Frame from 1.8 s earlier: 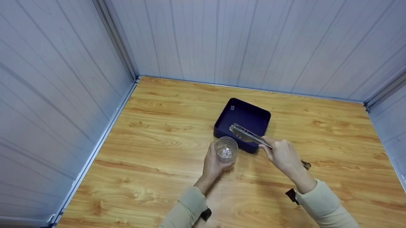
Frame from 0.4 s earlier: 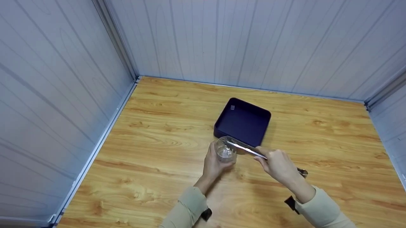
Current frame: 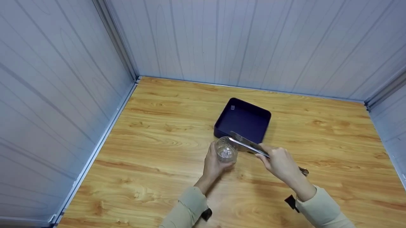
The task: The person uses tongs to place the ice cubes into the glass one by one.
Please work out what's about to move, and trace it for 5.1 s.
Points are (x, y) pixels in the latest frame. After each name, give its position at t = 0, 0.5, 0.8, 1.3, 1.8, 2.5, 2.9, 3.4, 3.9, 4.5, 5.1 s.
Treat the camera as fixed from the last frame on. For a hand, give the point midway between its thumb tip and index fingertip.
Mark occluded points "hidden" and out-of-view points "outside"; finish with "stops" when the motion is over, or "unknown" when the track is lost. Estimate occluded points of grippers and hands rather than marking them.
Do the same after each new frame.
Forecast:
metal tongs: (263, 153) (264, 145) (264, 140) (265, 131) (261, 124) (258, 118) (256, 115) (255, 112) stops
right hand: (255, 149) (258, 142) (259, 138) (259, 127) (255, 121) (252, 116) (250, 115) (248, 111) stops

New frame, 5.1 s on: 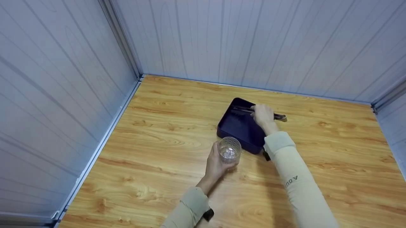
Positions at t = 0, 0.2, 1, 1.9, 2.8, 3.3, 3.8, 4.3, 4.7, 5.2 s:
metal tongs: (258, 113) (258, 113) (259, 116) (263, 123) (266, 142) (266, 152) (265, 156) (267, 156) (273, 155) (288, 154)
clear ice cube: (235, 108) (235, 108) (235, 109) (233, 113) (229, 130) (229, 140) (227, 143) hidden hidden hidden
right hand: (250, 109) (250, 110) (251, 111) (254, 120) (257, 138) (256, 147) (255, 151) (260, 152) (268, 152) (282, 151)

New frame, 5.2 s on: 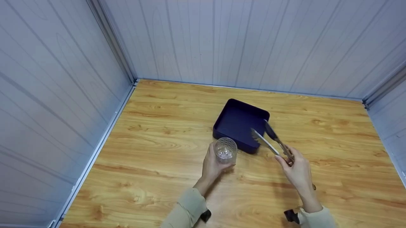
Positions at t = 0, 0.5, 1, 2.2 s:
metal tongs: (283, 153) (292, 154) (293, 159) (289, 159)
right hand: (278, 150) (287, 152) (291, 154) (288, 155)

